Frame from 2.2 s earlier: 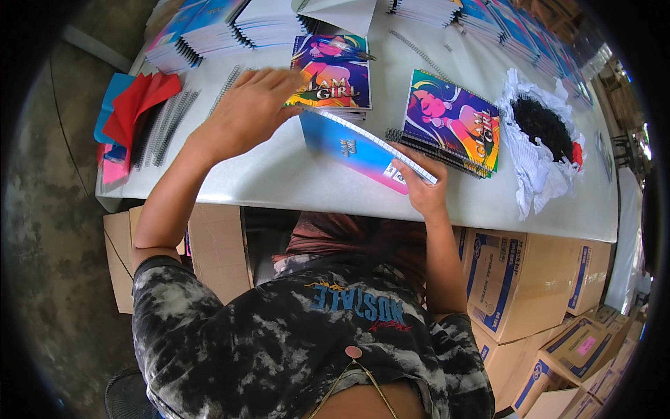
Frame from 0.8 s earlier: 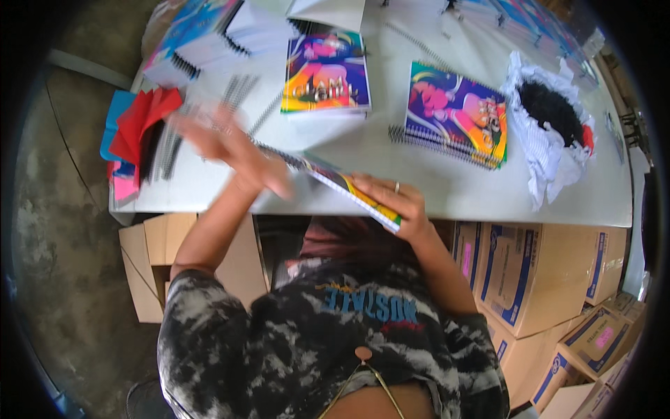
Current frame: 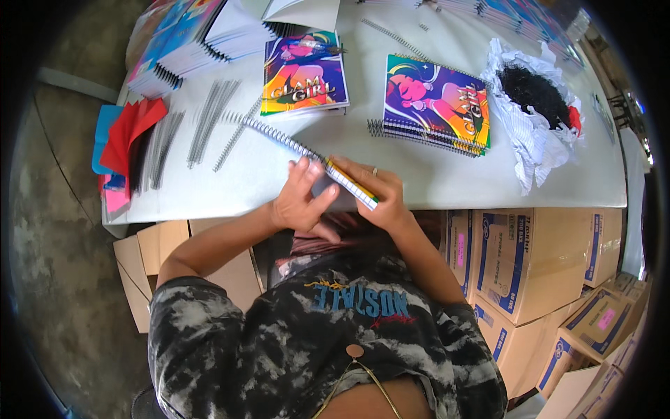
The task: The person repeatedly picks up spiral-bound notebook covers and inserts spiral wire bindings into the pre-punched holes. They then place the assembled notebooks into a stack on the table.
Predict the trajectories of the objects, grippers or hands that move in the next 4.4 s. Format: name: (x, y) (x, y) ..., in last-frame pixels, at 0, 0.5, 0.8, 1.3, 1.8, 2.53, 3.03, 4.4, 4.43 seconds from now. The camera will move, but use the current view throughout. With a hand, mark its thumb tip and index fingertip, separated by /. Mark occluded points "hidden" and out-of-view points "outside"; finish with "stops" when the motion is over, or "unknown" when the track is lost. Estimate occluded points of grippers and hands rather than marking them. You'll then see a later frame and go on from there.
Glam Girl notebook: (322, 168) (292, 197) (329, 161) (317, 148) (341, 180) (378, 181) (432, 127) (441, 97) (441, 97)
black spiral wire coil: (274, 134) (245, 210) (295, 134) (278, 122) (328, 128) (409, 147) (490, 131) (445, 65) (445, 65)
left hand: (336, 219)/(315, 165) (334, 58)/(328, 18) (332, 68)/outside (333, 223)/(334, 166) (365, 234)/(366, 171) (365, 143)/(370, 131) (387, 94)/(385, 92) (277, 115)/(286, 100) (275, 110)/(282, 93)
right hand: (342, 189)/(335, 159) (294, 218)/(279, 204) (351, 178)/(342, 152) (344, 177)/(338, 153) (336, 197)/(331, 164) (394, 154)/(399, 150) (511, 136)/(528, 121) (434, 148)/(448, 135) (421, 147)/(433, 132)

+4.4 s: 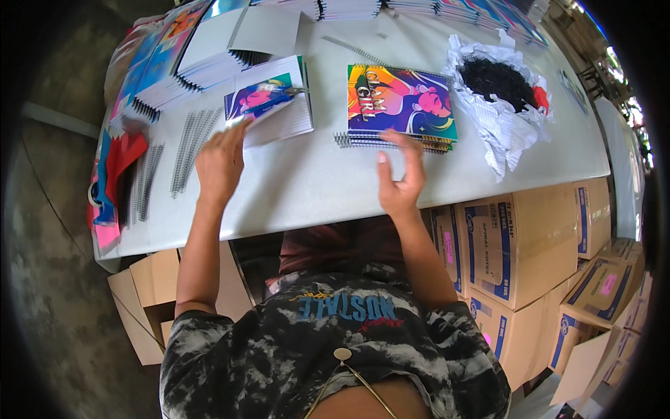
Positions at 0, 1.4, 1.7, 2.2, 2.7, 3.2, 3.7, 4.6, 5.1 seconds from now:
Glam Girl notebook: (261, 104) (284, 186) (299, 160) (311, 172) (287, 159) (287, 162) (303, 174) (318, 171) (319, 165)
black spiral wire coil: hidden hidden hidden hidden hidden hidden hidden (203, 165) (241, 154)
left hand: (246, 136)/(251, 120) (279, 228)/(282, 219) (230, 165)/(197, 128) (284, 182)/(275, 164) (274, 177)/(272, 161) (269, 179)/(266, 164) (193, 157)/(186, 158) (204, 163)/(215, 155) (232, 155)/(238, 165)
right hand: (384, 152)/(393, 136) (309, 222)/(290, 199) (345, 177)/(340, 168) (347, 180)/(349, 159) (334, 181)/(334, 172) (332, 186)/(333, 172) (339, 186)/(329, 168) (354, 183)/(350, 168) (359, 175)/(356, 157)

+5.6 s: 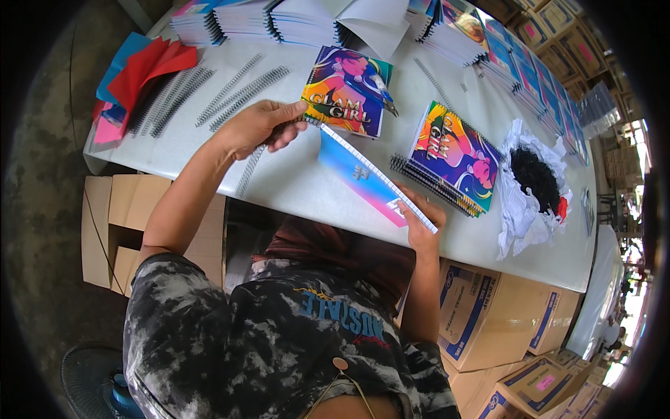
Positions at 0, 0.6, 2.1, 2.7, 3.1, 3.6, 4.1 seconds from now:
Glam Girl notebook: (368, 178) (364, 184) (341, 189) (341, 195) (337, 204) (344, 197) (338, 201)
black spiral wire coil: (304, 119) (316, 135) (290, 126) (285, 120) (265, 124) (260, 126) hidden
left hand: (306, 111)/(299, 128) (309, 144)/(326, 119) (328, 212)/(317, 142) (315, 230)/(321, 164) (320, 221)/(310, 148) (351, 177)/(325, 162) (344, 234)/(353, 161)
right hand: (400, 205)/(400, 187) (393, 206)/(390, 191) (366, 210)/(366, 191) (368, 214)/(367, 196) (356, 209)/(351, 192) (352, 197)/(356, 175) (353, 203)/(347, 184)

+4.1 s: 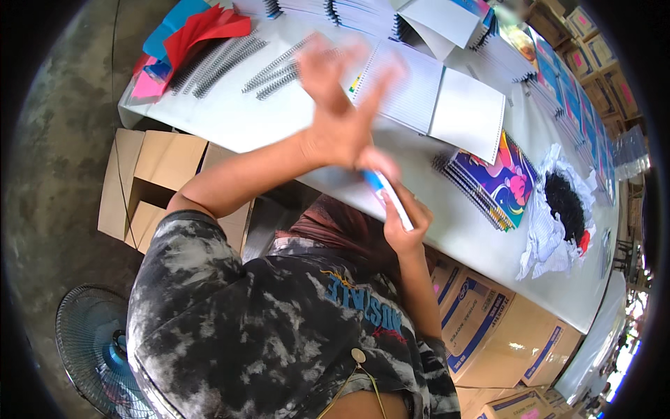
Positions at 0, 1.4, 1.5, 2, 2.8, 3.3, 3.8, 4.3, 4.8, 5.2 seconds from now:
Glam Girl notebook: (379, 186) (404, 200) (401, 217) (397, 205) (549, 269) (503, 168) stops
Glam Girl notebook: (414, 91) (414, 91) (414, 91) (414, 91) (439, 91) (419, 92) (419, 91) (402, 113) (407, 78) (415, 86)
black spiral wire coil: hidden (429, 174) (432, 167) (440, 203) (516, 324) (480, 190) stops
left hand: (378, 220)/(402, 148) (386, 185)/(394, 153) (395, 160)/(397, 151) (405, 169)/(408, 163) (438, 77)/(451, 69) (421, 133)/(420, 107) (452, 172)/(463, 128) (369, 131)/(387, 119) (381, 100)/(392, 85) (386, 116)/(390, 105)
right hand: (392, 192)/(391, 171) (410, 211)/(435, 156) (424, 184)/(422, 168) (414, 191)/(429, 186) (564, 335)/(578, 331) (521, 215)/(531, 228) (507, 218)/(523, 219) (458, 208)/(488, 195) (394, 189)/(404, 163) (400, 195)/(417, 177)

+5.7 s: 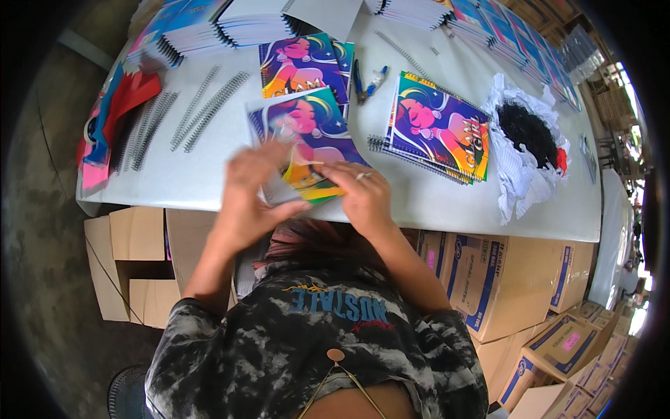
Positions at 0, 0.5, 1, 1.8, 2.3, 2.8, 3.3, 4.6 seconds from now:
Glam Girl notebook: (306, 141) (325, 165) (334, 162) (337, 159) (339, 154) (337, 157) (331, 169) (334, 169)
black spiral wire coil: (194, 106) (194, 106) (194, 106) (172, 102) (261, 124) (241, 115) (243, 107) (250, 118)
left hand: (292, 198)/(274, 146) (282, 164)/(279, 141) (257, 149)/(263, 136) (186, 91)/(185, 82) (261, 119)/(260, 134) (264, 116)/(265, 107) (298, 198)/(293, 145) (263, 128)/(267, 107)
right hand: (341, 181)/(331, 166) (361, 182)/(364, 162) (368, 176)/(365, 156) (372, 176)/(372, 152) (377, 168)/(377, 149) (374, 173)/(371, 157) (365, 186)/(359, 168) (370, 187)/(366, 169)

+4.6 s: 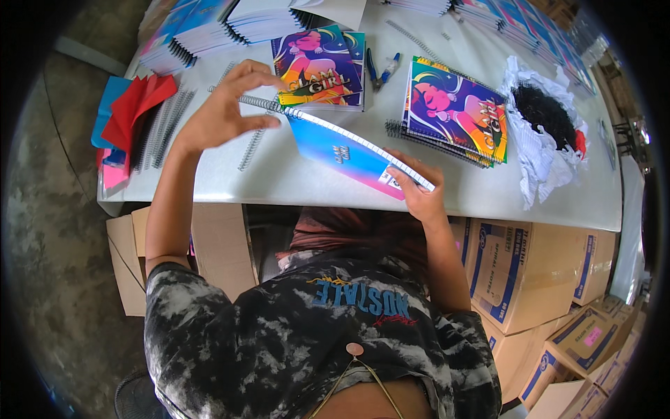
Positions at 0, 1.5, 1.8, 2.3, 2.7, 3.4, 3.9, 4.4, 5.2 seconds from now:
Glam Girl notebook: (457, 108) (457, 108) (457, 108) (457, 108) (457, 108) (457, 108) (473, 87) (447, 108) (436, 124)
Glam Girl notebook: (353, 153) (335, 185) (331, 179) (328, 152) (342, 162) (361, 194) (482, 90) (458, 101) (451, 109)
black spiral wire coil: (267, 105) (282, 153) (285, 148) (305, 139) (328, 130) (400, 173) (491, 44) (466, 68) (457, 75)
left hand: (281, 115)/(284, 96) (325, 189)/(289, 133) (350, 225)/(325, 156) (354, 256)/(367, 209) (370, 248)/(341, 168) (353, 156)/(355, 147) (433, 79)/(411, 48) (397, 97)/(397, 100) (400, 114)/(393, 93)
right hand: (390, 172)/(385, 153) (354, 200)/(350, 175) (354, 194)/(344, 171) (347, 193)/(349, 160) (340, 228)/(358, 165) (376, 172)/(388, 160) (546, 168)/(538, 145) (511, 150)/(504, 142) (499, 155)/(497, 144)

